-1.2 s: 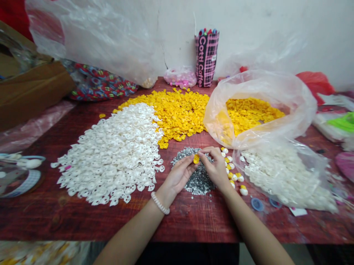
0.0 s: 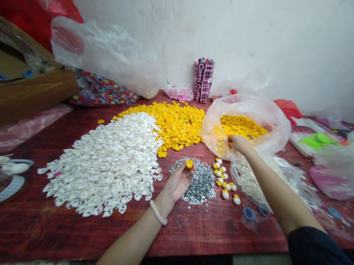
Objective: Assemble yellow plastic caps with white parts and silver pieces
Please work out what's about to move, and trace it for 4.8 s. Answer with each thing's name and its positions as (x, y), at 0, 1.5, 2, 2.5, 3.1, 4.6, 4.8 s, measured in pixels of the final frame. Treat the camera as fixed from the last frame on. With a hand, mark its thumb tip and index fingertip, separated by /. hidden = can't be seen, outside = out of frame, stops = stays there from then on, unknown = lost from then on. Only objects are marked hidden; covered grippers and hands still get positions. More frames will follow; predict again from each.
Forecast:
yellow plastic cap shell: (190, 163) (186, 161) (190, 163) (190, 166) (195, 168) stops
yellow plastic cap cover: hidden hidden (198, 158) (190, 162) (193, 164) (202, 168) (200, 168)
left hand: (186, 163)/(190, 163) (183, 159)/(185, 161) (186, 163)/(187, 161) (188, 163)/(188, 162) (194, 166)/(191, 160) (202, 173)/(198, 160) (200, 174)/(198, 166)
right hand: (230, 143)/(228, 142) (180, 184)/(175, 177) (203, 165)/(197, 156) (194, 165)/(187, 160) (194, 172)/(192, 164) (203, 175)/(198, 164) (203, 177)/(199, 164)

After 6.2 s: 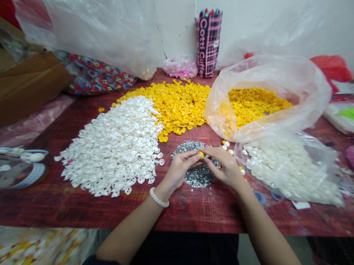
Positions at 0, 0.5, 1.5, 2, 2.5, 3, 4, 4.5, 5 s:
yellow plastic cap shell: (201, 155) (203, 157) (203, 157) (199, 155) (205, 155) (203, 158) (205, 159) (207, 159) (199, 156)
left hand: (202, 157)/(205, 151) (202, 157)/(207, 151) (202, 158)/(203, 154) (199, 156)/(197, 154) (199, 156)/(200, 154) (203, 159)/(201, 156) (205, 168)/(205, 155) (202, 160)/(206, 154) (198, 153)/(202, 156)
right hand: (207, 161)/(200, 152) (207, 162)/(202, 152) (208, 163)/(199, 149) (205, 165)/(198, 147) (202, 159)/(197, 148) (204, 161)/(197, 155) (201, 165)/(194, 163) (203, 162)/(203, 149) (203, 161)/(197, 152)

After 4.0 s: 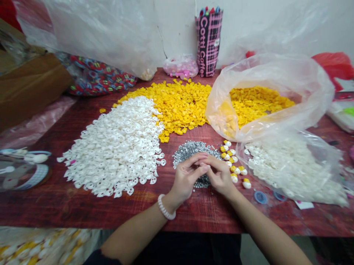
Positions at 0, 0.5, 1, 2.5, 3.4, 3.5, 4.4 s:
yellow plastic cap shell: (207, 159) (208, 159) (200, 156) (201, 169) (198, 158) (199, 159) (203, 163)
yellow plastic cap cover: hidden (209, 158) (201, 155) (207, 163) (212, 153) (211, 155) (206, 164)
left hand: (207, 168)/(206, 155) (203, 161)/(207, 154) (199, 154)/(203, 156) (198, 156)/(205, 174) (200, 159)/(203, 154) (203, 161)/(203, 156) (209, 167)/(209, 169)
right hand: (202, 165)/(195, 164) (204, 162)/(204, 150) (205, 161)/(198, 153) (208, 169)/(199, 161) (211, 159)/(209, 145) (210, 162)/(208, 148) (208, 170)/(200, 159)

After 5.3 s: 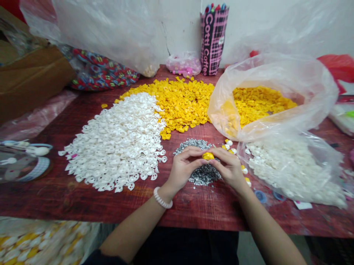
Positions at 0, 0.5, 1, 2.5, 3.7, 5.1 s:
yellow plastic cap shell: (207, 157) (207, 158) (206, 159) (206, 159) (206, 167) (207, 168)
yellow plastic cap cover: (209, 155) (208, 156) (206, 158) (206, 158) (209, 164) (207, 162)
left hand: (206, 162)/(205, 154) (205, 163)/(203, 158) (206, 165)/(208, 150) (210, 170)/(207, 149) (205, 158)/(208, 173) (205, 161)/(210, 173)
right hand: (209, 161)/(204, 153) (207, 161)/(201, 156) (211, 162)/(204, 157) (205, 165)/(201, 161) (207, 168)/(207, 169) (211, 163)/(206, 160)

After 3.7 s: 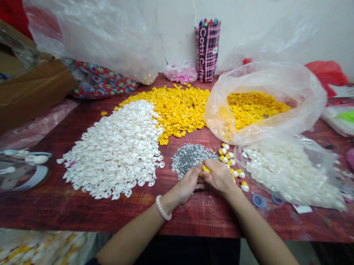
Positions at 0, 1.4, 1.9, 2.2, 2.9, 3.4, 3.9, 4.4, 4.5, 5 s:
yellow plastic cap shell: (203, 172) (204, 172) (202, 164) (200, 162) (207, 171) (207, 173) (202, 163) (205, 159) (211, 159) (205, 168)
yellow plastic cap cover: (206, 169) (203, 167) (214, 155) (215, 154) (210, 170) (210, 174) (203, 162) (207, 158) (212, 158) (206, 166)
left hand: (201, 163)/(205, 178) (200, 165)/(207, 178) (204, 165)/(211, 165) (205, 166)/(207, 162) (212, 176)/(211, 182) (212, 179)/(211, 186) (208, 168)/(207, 172) (201, 162)/(196, 162) (203, 166)/(194, 156) (206, 173)/(205, 157)
right hand: (203, 173)/(204, 173) (207, 168)/(202, 165) (219, 155)/(206, 148) (214, 161)/(213, 149) (210, 183)/(208, 169) (209, 184)/(210, 174) (204, 170)/(200, 161) (206, 163)/(200, 156) (211, 162)/(202, 158) (203, 170)/(198, 168)

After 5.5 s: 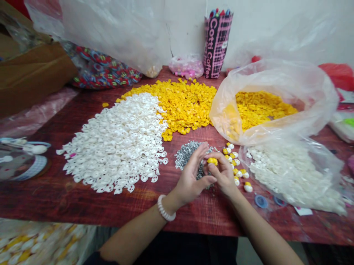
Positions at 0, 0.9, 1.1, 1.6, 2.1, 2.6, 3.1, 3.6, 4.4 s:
yellow plastic cap shell: (212, 162) (222, 155) (218, 156) (215, 156) (214, 161) (213, 162) (212, 166) (203, 155) (195, 149)
yellow plastic cap cover: (213, 160) (223, 153) (220, 154) (216, 155) (215, 159) (214, 160) (214, 165) (204, 153) (196, 147)
flat white plastic part: hidden (168, 148) (198, 151) (211, 156) (211, 162) (211, 164) (210, 168) (201, 159) (196, 153)
white plastic dome cap: hidden hidden hidden hidden hidden hidden hidden (254, 143) (192, 174)
left hand: (212, 170)/(206, 144) (172, 147)/(173, 147) (197, 147)/(196, 144) (209, 155)/(212, 153) (210, 159)/(211, 157) (209, 160)/(207, 161) (213, 172)/(212, 160) (203, 154)/(208, 150) (192, 148)/(194, 149)
right hand: (209, 164)/(205, 158) (218, 159)/(219, 149) (213, 162)/(218, 151) (210, 162)/(215, 155) (208, 168)/(215, 161) (207, 167)/(215, 164) (208, 176)/(212, 168) (248, 148)/(249, 143) (194, 177)/(189, 170)

